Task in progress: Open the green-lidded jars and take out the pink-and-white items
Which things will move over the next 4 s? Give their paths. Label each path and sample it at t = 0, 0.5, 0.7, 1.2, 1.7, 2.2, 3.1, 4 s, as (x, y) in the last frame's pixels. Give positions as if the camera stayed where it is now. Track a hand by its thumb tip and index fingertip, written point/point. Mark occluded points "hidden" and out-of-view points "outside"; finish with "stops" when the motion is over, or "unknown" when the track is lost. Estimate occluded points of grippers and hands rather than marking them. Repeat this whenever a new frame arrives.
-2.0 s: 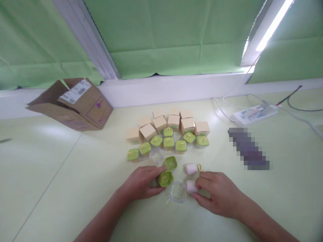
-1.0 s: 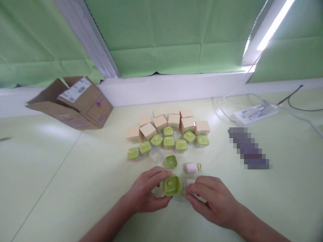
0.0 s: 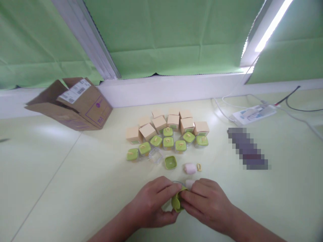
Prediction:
green jar lid: (178, 200) (180, 202) (180, 203) (181, 205) (181, 206) (180, 206) (169, 184) (165, 177)
yellow pull loop: hidden hidden hidden hidden hidden hidden (193, 183) (198, 178)
left hand: (173, 206)/(183, 189) (175, 207)/(185, 191) (176, 208)/(186, 192) (178, 211)/(187, 192) (182, 211)/(186, 193) (178, 213)/(187, 194) (164, 193)/(170, 176) (162, 184)/(166, 172)
right hand: (182, 199)/(181, 199) (183, 197)/(187, 204) (183, 199)/(187, 205) (183, 202)/(188, 208) (183, 204)/(190, 210) (187, 204)/(189, 211) (199, 184)/(198, 188) (204, 177)/(205, 181)

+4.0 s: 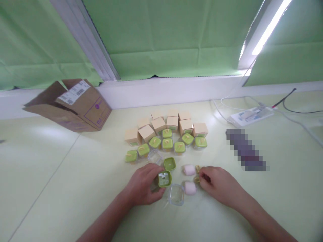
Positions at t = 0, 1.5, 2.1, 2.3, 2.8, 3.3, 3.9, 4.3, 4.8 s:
green jar lid: (200, 141) (200, 141) (200, 141) (200, 141) (200, 141) (200, 140) (199, 153) (186, 184) (176, 200)
clear plastic jar: (200, 147) (200, 147) (200, 147) (200, 147) (200, 147) (200, 146) (196, 158) (181, 191) (166, 200)
yellow pull loop: (201, 140) (201, 140) (201, 140) (201, 140) (201, 140) (201, 139) (201, 150) (189, 180) (180, 199)
left hand: (160, 186)/(165, 174) (155, 175)/(152, 183) (156, 175)/(154, 180) (156, 175)/(153, 180) (156, 175)/(154, 180) (155, 175)/(154, 180) (154, 177)/(155, 182) (163, 196)/(169, 178) (173, 216)/(175, 184)
right hand: (203, 179)/(203, 183) (208, 171)/(210, 177) (204, 166)/(209, 172) (202, 161)/(209, 169) (198, 151)/(205, 148) (195, 145)/(206, 147) (196, 160)/(200, 158) (186, 198)/(184, 184) (174, 225)/(175, 193)

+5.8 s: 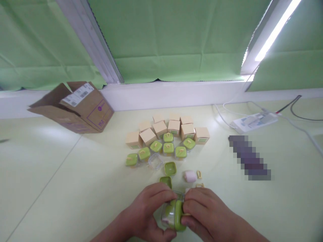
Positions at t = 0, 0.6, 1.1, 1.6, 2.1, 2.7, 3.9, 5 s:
green jar lid: (179, 215) (179, 215) (181, 214) (185, 213) (204, 202) (205, 207) (206, 208) (205, 211)
clear plastic jar: (169, 214) (168, 214) (167, 213) (169, 213) (179, 224) (182, 235) (183, 222) (183, 222)
white rounded item: (171, 219) (171, 219) (170, 219) (177, 221) (202, 215) (205, 218) (206, 216) (204, 221)
left hand: (173, 227)/(177, 200) (173, 235)/(177, 200) (174, 235)/(176, 201) (176, 234)/(179, 198) outside/(183, 206) outside/(190, 225) (179, 240)/(182, 210) (166, 214)/(163, 217)
right hand: (185, 220)/(187, 220) (185, 219)/(185, 221) (187, 215)/(191, 220) (192, 207)/(196, 214) (200, 185)/(197, 198) (195, 190)/(204, 205) (203, 191)/(205, 201) (213, 191)/(222, 202)

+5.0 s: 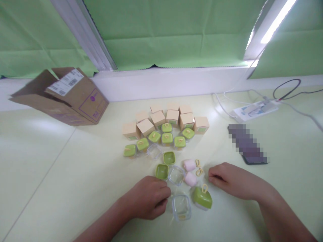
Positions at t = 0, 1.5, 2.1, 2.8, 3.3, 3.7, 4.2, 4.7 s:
green jar lid: (203, 197) (198, 193) (199, 197) (180, 202) (179, 193) (179, 192) (178, 194) (178, 196)
white rounded item: (202, 206) (202, 200) (209, 204) (189, 214) (186, 208) (185, 207) (187, 207) (190, 202)
left hand: (165, 201)/(162, 204) (161, 203)/(161, 205) (169, 208)/(169, 206) (183, 219)/(184, 210) (177, 212)/(182, 202) (178, 213)/(180, 207) (180, 216)/(180, 207) (175, 218)/(177, 183)
right hand: (211, 178)/(220, 188) (210, 203)/(200, 190) (209, 214)/(194, 196) (189, 221)/(177, 197) (181, 221)/(179, 194) (183, 216)/(180, 197) (188, 216)/(183, 202) (188, 216)/(187, 195)

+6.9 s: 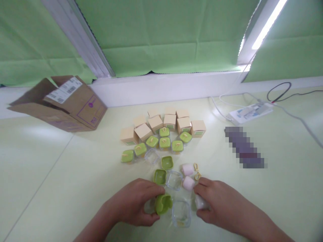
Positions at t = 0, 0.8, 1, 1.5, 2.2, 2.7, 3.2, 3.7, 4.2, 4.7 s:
green jar lid: (164, 204) (164, 201) (164, 201) (164, 201) (164, 201) (164, 201) (163, 203) (166, 202) (170, 210) (173, 212)
right hand: (205, 207)/(194, 197) (204, 215)/(200, 198) (209, 222)/(203, 195) (223, 187)/(221, 190) (220, 184)/(219, 189) (219, 183)/(219, 189) (213, 185)/(214, 193) (194, 199)/(192, 203) (177, 211)/(175, 209) (175, 209)/(184, 218)

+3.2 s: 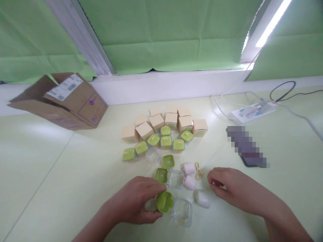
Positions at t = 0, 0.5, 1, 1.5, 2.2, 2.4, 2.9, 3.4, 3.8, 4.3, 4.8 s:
green jar lid: (165, 202) (168, 201) (173, 209) (175, 211) (177, 214) (177, 212) (178, 212) (177, 212) (178, 212) (178, 216) (175, 217)
yellow pull loop: (163, 204) (166, 199) hidden hidden hidden hidden hidden hidden hidden hidden (182, 211)
left hand: (160, 212)/(164, 199) (164, 213)/(170, 191) (170, 217)/(175, 198) (176, 222)/(180, 201) (177, 221)/(181, 206) (177, 220)/(181, 205) (178, 221)/(183, 205) (179, 223)/(181, 203) (180, 224)/(181, 202) (178, 226)/(182, 205) (173, 225)/(177, 203)
right hand: (216, 184)/(217, 192) (197, 198)/(195, 202) (180, 210)/(178, 208) (178, 208)/(186, 218) (177, 211)/(184, 218) (179, 209)/(185, 217) (180, 207)/(186, 217) (182, 210)/(185, 214) (185, 210)/(187, 218) (183, 215)/(188, 222) (192, 217)/(188, 224)

